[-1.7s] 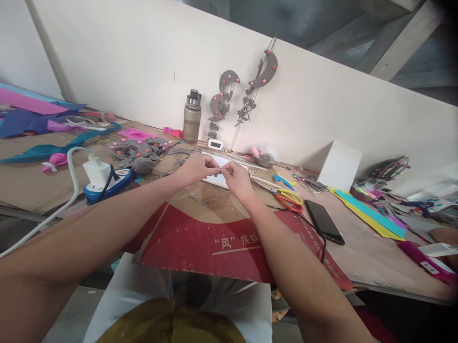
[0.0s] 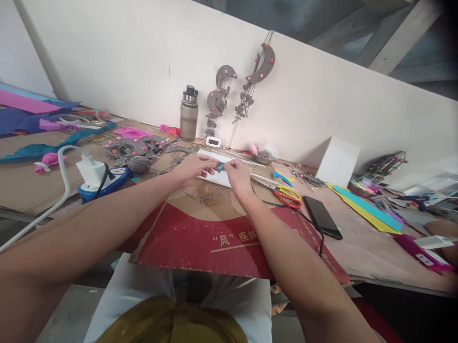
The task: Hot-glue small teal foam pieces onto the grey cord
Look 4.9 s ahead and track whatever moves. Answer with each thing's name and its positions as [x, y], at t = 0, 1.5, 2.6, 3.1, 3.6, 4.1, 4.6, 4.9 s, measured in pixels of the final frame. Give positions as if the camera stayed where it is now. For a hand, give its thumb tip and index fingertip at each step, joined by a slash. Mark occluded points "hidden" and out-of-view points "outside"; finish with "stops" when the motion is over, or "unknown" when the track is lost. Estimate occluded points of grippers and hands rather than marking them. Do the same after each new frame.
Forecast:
blue hot glue gun: hidden [247, 173] [247, 173] [247, 173] [247, 173] [225, 166] [237, 170] [240, 160]
small teal and grey foam star: [220, 167] [216, 165] [216, 166] [218, 165] [212, 164] [197, 147] [206, 151] [204, 151]
grey cord: [208, 197] [207, 197] [207, 198] [208, 196] [207, 197] [203, 177] stops
left hand: [219, 165]/[219, 165] [218, 163]/[215, 166] [219, 163]/[216, 167] [219, 165]/[217, 166] [214, 161]/[211, 164] [198, 146]/[195, 148] [206, 151]/[203, 153] [205, 150]/[202, 153]

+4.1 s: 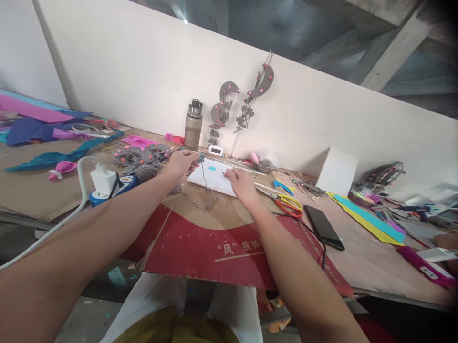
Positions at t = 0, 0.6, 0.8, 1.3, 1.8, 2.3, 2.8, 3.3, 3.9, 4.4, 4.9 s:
blue hot glue gun: [228, 175] [238, 179] [241, 169] [236, 157] [228, 160] [228, 160] [228, 159] [228, 159] [228, 160] [237, 165] [232, 179]
small teal and grey foam star: [201, 157] [209, 161] [208, 161] [206, 159] [203, 157] [205, 158] [206, 157] [206, 157] [206, 157] [203, 157] [210, 160]
left hand: [202, 156]/[199, 158] [209, 161]/[206, 163] [208, 160]/[206, 163] [205, 158]/[201, 159] [204, 157]/[201, 158] [207, 158]/[202, 160] [207, 159]/[203, 160] [207, 159]/[203, 159] [207, 159]/[203, 160] [203, 158]/[200, 159] [210, 160]/[206, 162]
right hand: [227, 170]/[223, 178] [244, 188]/[248, 185] [247, 181]/[250, 174] [232, 169]/[234, 165] [227, 173]/[226, 165] [226, 174]/[225, 165] [226, 174]/[226, 162] [226, 174]/[227, 162] [226, 174]/[227, 163] [234, 171]/[235, 172] [235, 182]/[236, 185]

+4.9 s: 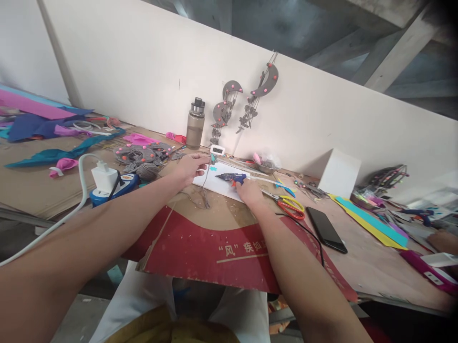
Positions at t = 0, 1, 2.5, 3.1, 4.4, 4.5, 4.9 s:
small teal and grey foam star: [213, 159] [224, 169] [225, 173] stops
grey cord: [203, 186] [225, 193] [224, 197] [223, 197] [209, 201] [210, 202] [212, 204]
left hand: [214, 159]/[209, 161] [224, 169]/[222, 169] [226, 173]/[224, 175] [222, 173]/[222, 175] [207, 173]/[210, 178] [208, 173]/[211, 177] [210, 170]/[208, 177]
right hand: [238, 182]/[239, 185] [228, 171]/[227, 173] [227, 174]/[227, 179] [226, 172]/[226, 174] [226, 175]/[224, 177] stops

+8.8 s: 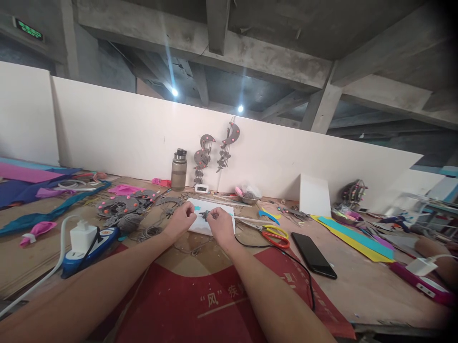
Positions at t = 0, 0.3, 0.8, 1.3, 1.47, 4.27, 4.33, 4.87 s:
small teal and grey foam star: [205, 215] [205, 215] [206, 214] [206, 214] [206, 214] hidden hidden [214, 207]
grey cord: [193, 249] [194, 248] [194, 248] [194, 248] [194, 249] hidden hidden [208, 239]

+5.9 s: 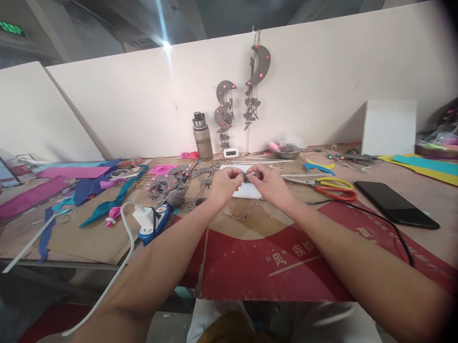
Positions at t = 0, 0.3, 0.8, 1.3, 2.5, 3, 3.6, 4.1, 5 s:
small teal and grey foam star: [245, 177] [249, 176] [249, 177] [246, 178] hidden hidden [248, 167] [248, 171] [242, 169]
grey cord: [244, 212] [245, 212] [245, 212] [244, 211] [212, 204] [230, 183] [256, 198] [257, 201] [254, 209]
left hand: [243, 177]/[244, 176] [247, 175]/[247, 175] [248, 177]/[248, 179] [245, 181]/[245, 182] [195, 155]/[195, 160] [223, 159]/[224, 157] [250, 171]/[244, 167] [249, 168]/[247, 174] [245, 170]/[238, 169]
right hand: [250, 176]/[248, 176] [254, 174]/[252, 176] [253, 176]/[251, 178] [249, 178]/[248, 178] [334, 168]/[323, 187] [240, 184]/[245, 188] [250, 170]/[253, 171] [255, 171]/[255, 168] [250, 173]/[250, 178]

